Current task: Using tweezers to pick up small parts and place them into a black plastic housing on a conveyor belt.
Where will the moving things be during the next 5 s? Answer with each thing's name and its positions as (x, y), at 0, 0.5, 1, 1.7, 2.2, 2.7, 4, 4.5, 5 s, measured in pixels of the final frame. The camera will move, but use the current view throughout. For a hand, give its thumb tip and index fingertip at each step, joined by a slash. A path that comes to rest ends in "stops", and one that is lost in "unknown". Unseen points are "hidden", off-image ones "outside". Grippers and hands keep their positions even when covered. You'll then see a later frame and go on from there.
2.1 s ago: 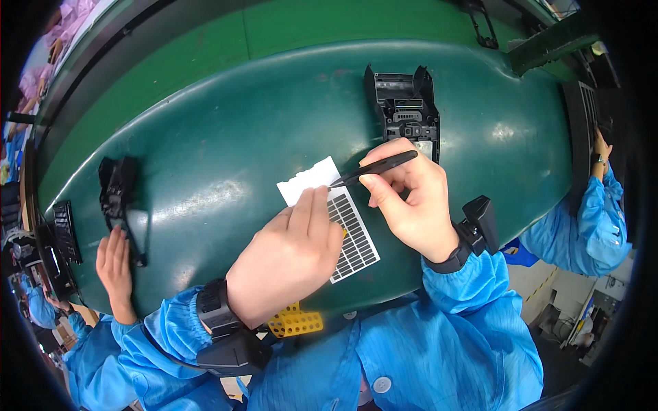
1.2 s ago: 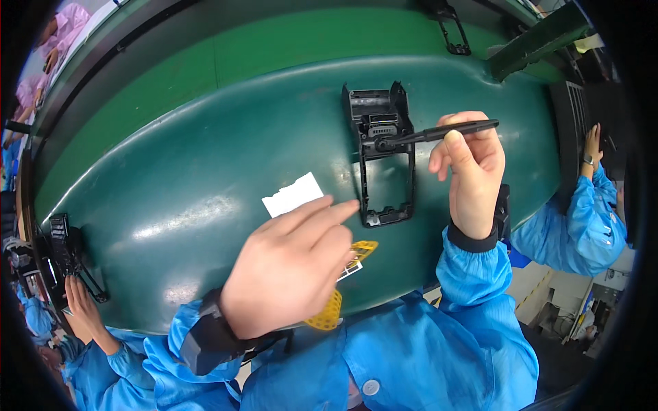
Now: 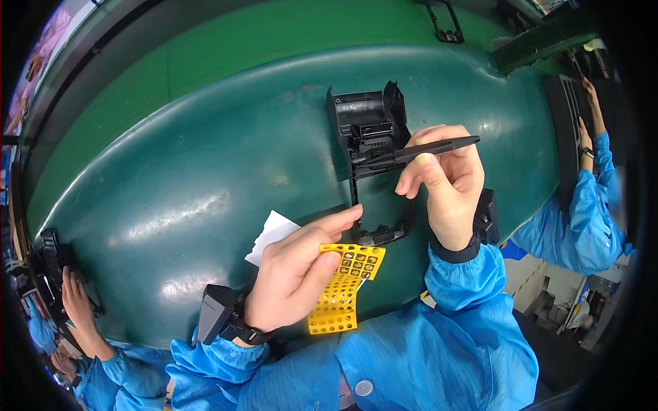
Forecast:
black tweezers: (422, 151) (424, 163) (485, 183) (384, 199) (377, 214) (367, 218) (414, 163) (417, 163) (434, 150)
yellow perforated sticker sheet: (340, 287) (339, 288) (343, 271) (328, 270) (319, 281) (321, 281) (329, 258) (336, 259) (333, 278)
black plastic housing: (373, 157) (371, 160) (384, 149) stops
left hand: (336, 250)/(341, 251) (341, 258)/(340, 253) (325, 246)/(329, 224) (326, 231)/(318, 218) (315, 243)/(311, 240) (313, 247)/(309, 241) (310, 217)/(304, 216) (318, 218)/(310, 217) (338, 239)/(333, 234)
right hand: (419, 156)/(423, 135) (410, 170)/(420, 147) (454, 186)/(453, 170) (340, 225)/(345, 209) (332, 240)/(345, 227) (325, 240)/(335, 226) (416, 175)/(413, 143) (419, 175)/(415, 144) (450, 153)/(444, 134)

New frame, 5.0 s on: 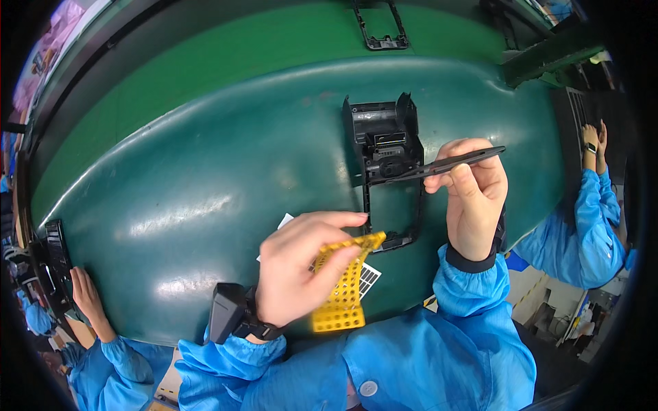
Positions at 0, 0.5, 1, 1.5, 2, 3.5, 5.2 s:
black tweezers: (442, 165) (437, 162) (433, 163) (435, 169) (436, 212) (445, 232) (393, 208)
yellow perforated sticker sheet: (341, 283) (335, 301) (334, 302) (333, 302) (333, 301) (286, 337) (321, 286)
white sheet of black stickers: (362, 275) (362, 275) (362, 275) (362, 275) (362, 275) (362, 275) (314, 250)
black plastic housing: (389, 167) (384, 170) (383, 171) (381, 171) (382, 174) (78, 256) (78, 256)
left hand: (348, 246)/(344, 241) (356, 261)/(352, 257) unknown
right hand: (456, 168)/(451, 150) (442, 162)/(439, 147) (435, 164)/(434, 148) (430, 171)/(433, 154) (406, 205)/(425, 193) (413, 227)/(421, 213) (385, 216)/(391, 195)

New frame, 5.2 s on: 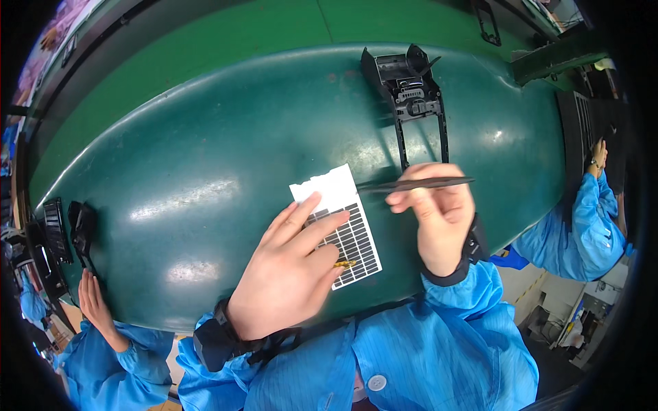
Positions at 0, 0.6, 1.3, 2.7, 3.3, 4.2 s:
black tweezers: (419, 184) (455, 130) (440, 165) (440, 188) (430, 197) (452, 151)
yellow perforated sticker sheet: (343, 264) (415, 218) (347, 256) (336, 257) (325, 263) (338, 285)
white sheet of black stickers: (337, 226) (352, 269) stops
black plastic housing: (415, 109) (415, 109) (392, 162) (395, 163) (385, 168) (401, 159)
left hand: (333, 271)/(323, 266) (417, 217)/(402, 209) (368, 246)/(353, 245) (347, 212)/(346, 205) (338, 218)/(339, 212) (373, 231)/(368, 226)
right hand: (412, 192)/(418, 172) (459, 133)/(452, 120) (431, 174)/(437, 156) (435, 197)/(440, 172) (427, 205)/(430, 181) (454, 154)/(451, 138)

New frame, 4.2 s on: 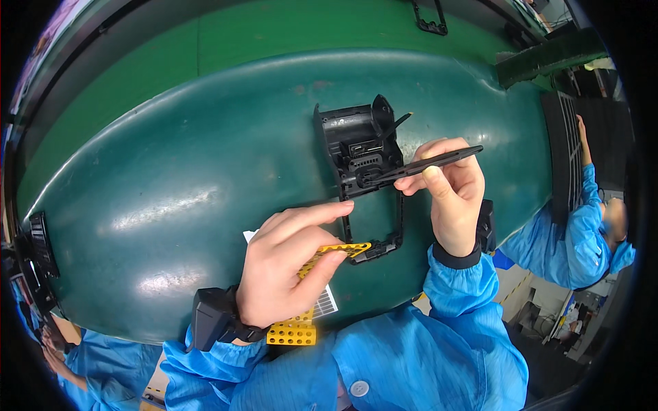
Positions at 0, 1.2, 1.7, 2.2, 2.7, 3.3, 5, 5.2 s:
black tweezers: (427, 163) (424, 170) (466, 197) (401, 11) (397, 143) (380, 239) (393, 214) (449, 154)
yellow perforated sticker sheet: (303, 308) (301, 304) (316, 304) (333, 273) (177, 261) (285, 311) (254, 358) (317, 302)
white sheet of black stickers: (317, 295) (317, 295) (317, 295) (317, 295) (317, 295) (287, 278) (283, 280) (323, 295)
black plastic housing: (367, 177) (360, 178) (373, 173) (363, 177) (164, 177) (60, 269) stops
black plastic housing: (429, 12) (429, 12) (429, 12) outside (361, 97) (366, 146) stops
left hand: (338, 253)/(334, 247) (332, 250)/(333, 241) (338, 248)/(336, 243) (339, 227)/(330, 228) (137, 212)/(143, 186) (276, 315)/(268, 311) (274, 302)/(267, 300) (304, 299)/(287, 297)
right hand: (429, 167)/(426, 149) (416, 175)/(420, 155) (447, 204)/(458, 189) (392, 12)/(408, 18) (385, 141)/(400, 133) (379, 239)/(367, 231) (395, 219)/(393, 200) (457, 157)/(452, 138)

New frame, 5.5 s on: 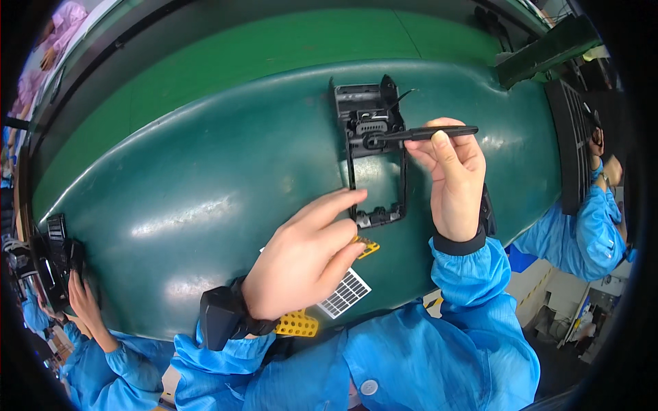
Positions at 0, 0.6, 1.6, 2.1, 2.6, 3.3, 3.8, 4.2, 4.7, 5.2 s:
black tweezers: (427, 133) (415, 161) (414, 166) (403, 188) (399, 190) (420, 146) (418, 144) (424, 158) (432, 177) (422, 184)
yellow perforated sticker sheet: (303, 316) (314, 275) (326, 265) (328, 263) (326, 265) (329, 286) (321, 287) (319, 288) (320, 294) (324, 298)
black plastic housing: (372, 146) (362, 158) stops
left hand: (358, 249)/(341, 247) (343, 261)/(328, 263) (315, 229)/(323, 227) (320, 227)/(323, 215) (319, 229)/(321, 216) (340, 253)/(332, 250) (339, 253)/(332, 251) (340, 254)/(333, 250) (334, 251)/(332, 246) (334, 250)/(333, 244)
right hand: (437, 135)/(430, 121) (406, 169)/(410, 148) (406, 174)/(409, 153) (403, 198)/(403, 175) (400, 199)/(398, 177) (434, 140)/(428, 130) (426, 142)/(421, 130) unknown

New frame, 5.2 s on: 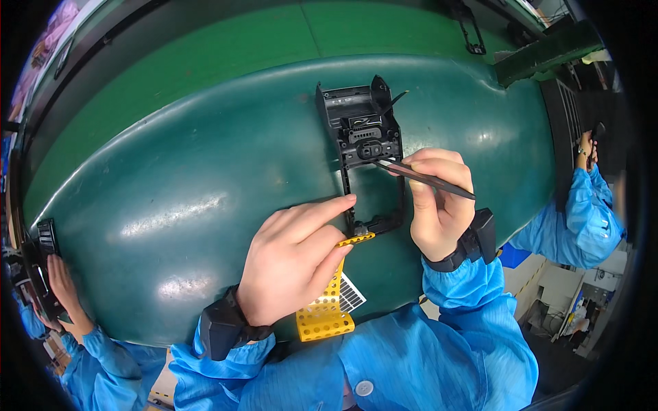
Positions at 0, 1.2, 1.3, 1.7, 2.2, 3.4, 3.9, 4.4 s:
black tweezers: (427, 180) (459, 28) (457, 28) (440, 130) (391, 249) (359, 243) stops
yellow perforated sticker sheet: (327, 298) (337, 249) (315, 256) (181, 269) (212, 332) stops
white sheet of black stickers: (347, 294) (347, 294) (347, 294) (347, 294) (315, 273) (312, 267) stops
black plastic housing: (367, 152) (359, 151) (328, 150) (159, 181) (84, 275) stops
black plastic housing: (468, 27) (441, 15) (440, 16) (401, 102) (385, 161) stops
left hand: (336, 249)/(335, 243) (345, 197)/(341, 205) (302, 198)/(307, 200) (139, 235)/(137, 202) (299, 321)/(288, 317) (296, 308)/(291, 304) (299, 307)/(293, 301) (301, 304)/(293, 300)
right hand: (404, 179)/(417, 164) (451, 32)/(463, 36) (451, 31)/(463, 34) (430, 133)/(437, 131) (391, 248)/(378, 242) (359, 248)/(358, 235) stops

